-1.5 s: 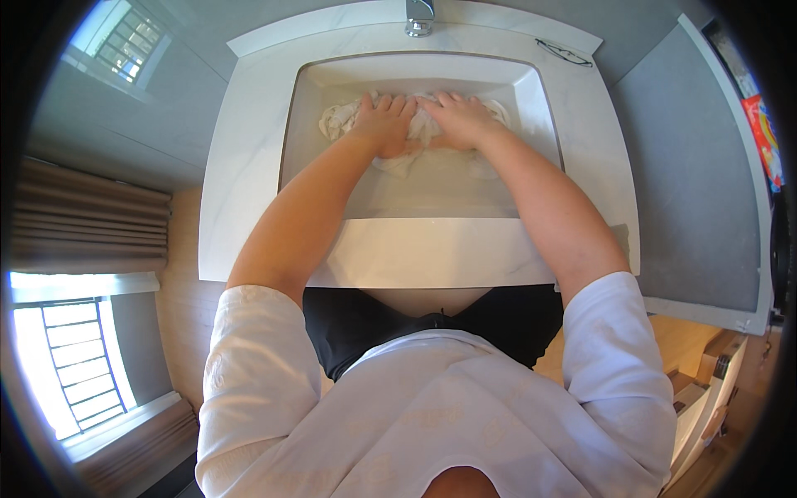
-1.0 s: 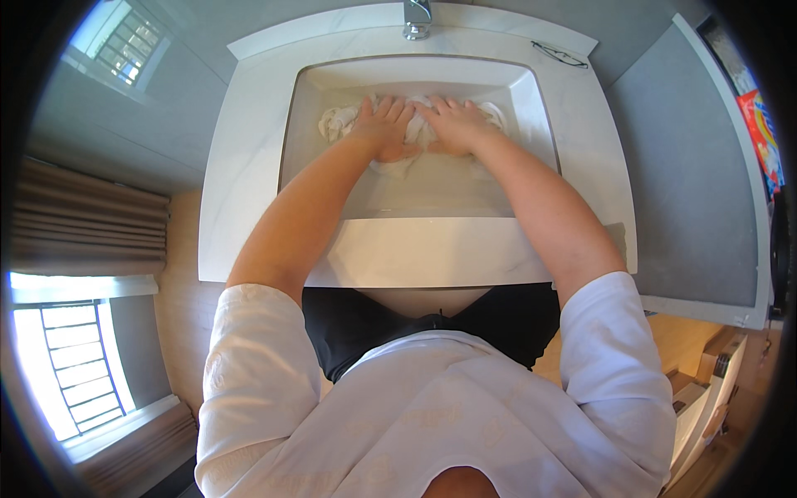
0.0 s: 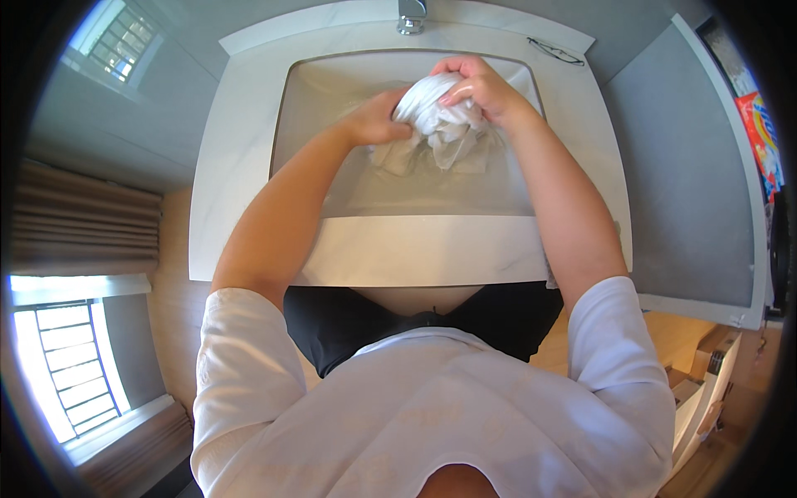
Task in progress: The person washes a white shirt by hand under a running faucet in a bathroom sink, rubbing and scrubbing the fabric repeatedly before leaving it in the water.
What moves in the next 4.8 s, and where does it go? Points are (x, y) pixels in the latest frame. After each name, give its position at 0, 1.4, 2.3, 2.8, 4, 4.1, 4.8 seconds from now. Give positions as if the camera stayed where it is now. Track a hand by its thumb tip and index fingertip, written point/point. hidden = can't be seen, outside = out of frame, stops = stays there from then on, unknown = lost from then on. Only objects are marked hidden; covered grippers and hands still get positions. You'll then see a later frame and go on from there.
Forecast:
wet white shirt: (435, 120) (425, 132) (414, 127) stops
left hand: (411, 137)/(426, 98) (406, 164)/(414, 102) (410, 145)/(404, 103) (407, 143)/(402, 108) (406, 136)/(403, 111) (407, 135)/(405, 110) (381, 149)/(390, 119)
right hand: (444, 100)/(429, 83) (438, 145)/(424, 96) (429, 130)/(428, 95) (432, 132)/(433, 104) (432, 128)/(433, 107) (432, 127)/(432, 106) (449, 151)/(426, 108)

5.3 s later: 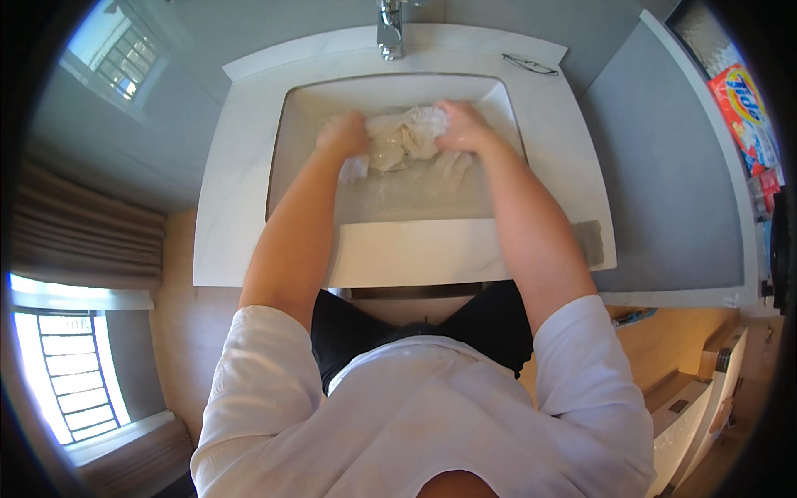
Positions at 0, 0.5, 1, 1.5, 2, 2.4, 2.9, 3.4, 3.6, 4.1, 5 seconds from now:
wet white shirt: (403, 141) (391, 119) (388, 155) (390, 147) (395, 146) (398, 146) (399, 147) (393, 150) (395, 147) (399, 149) (398, 156)
left hand: (357, 137)/(359, 123) (324, 111)/(335, 98) (341, 131)/(355, 124) (352, 124)/(351, 113) (380, 170)/(380, 135) (387, 172)/(383, 136) (389, 168)/(387, 138) (376, 162)/(372, 127) (375, 167)/(374, 121) (378, 168)/(380, 137) (388, 138)/(386, 138)
right hand: (439, 143)/(434, 107) (456, 101)/(449, 84) (448, 116)/(430, 107) (430, 121)/(426, 105) (416, 164)/(406, 123) (413, 167)/(405, 120) (413, 164)/(411, 130) (413, 160)/(417, 126) (414, 158)/(417, 119) (413, 162)/(419, 126) (417, 124)/(429, 127)

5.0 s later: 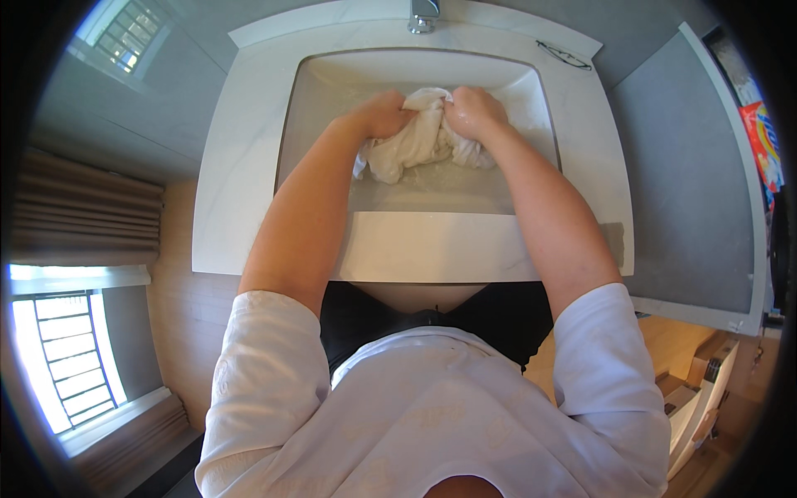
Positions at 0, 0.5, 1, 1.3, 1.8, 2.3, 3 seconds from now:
wet white shirt: (422, 134) (419, 153) (422, 144) (421, 120) (425, 97) (433, 116) (440, 123)
left hand: (413, 115)/(410, 114) (411, 135)/(395, 133) (407, 120)/(401, 117) (398, 94)/(392, 89) (399, 72)/(394, 60) (413, 140)/(410, 93) (424, 147)/(421, 128)
right hand: (446, 103)/(457, 107) (431, 123)/(450, 123) (440, 112)/(454, 112) (452, 85)/(459, 82) (466, 70)/(469, 66) (439, 125)/(446, 88) (449, 140)/(448, 113)

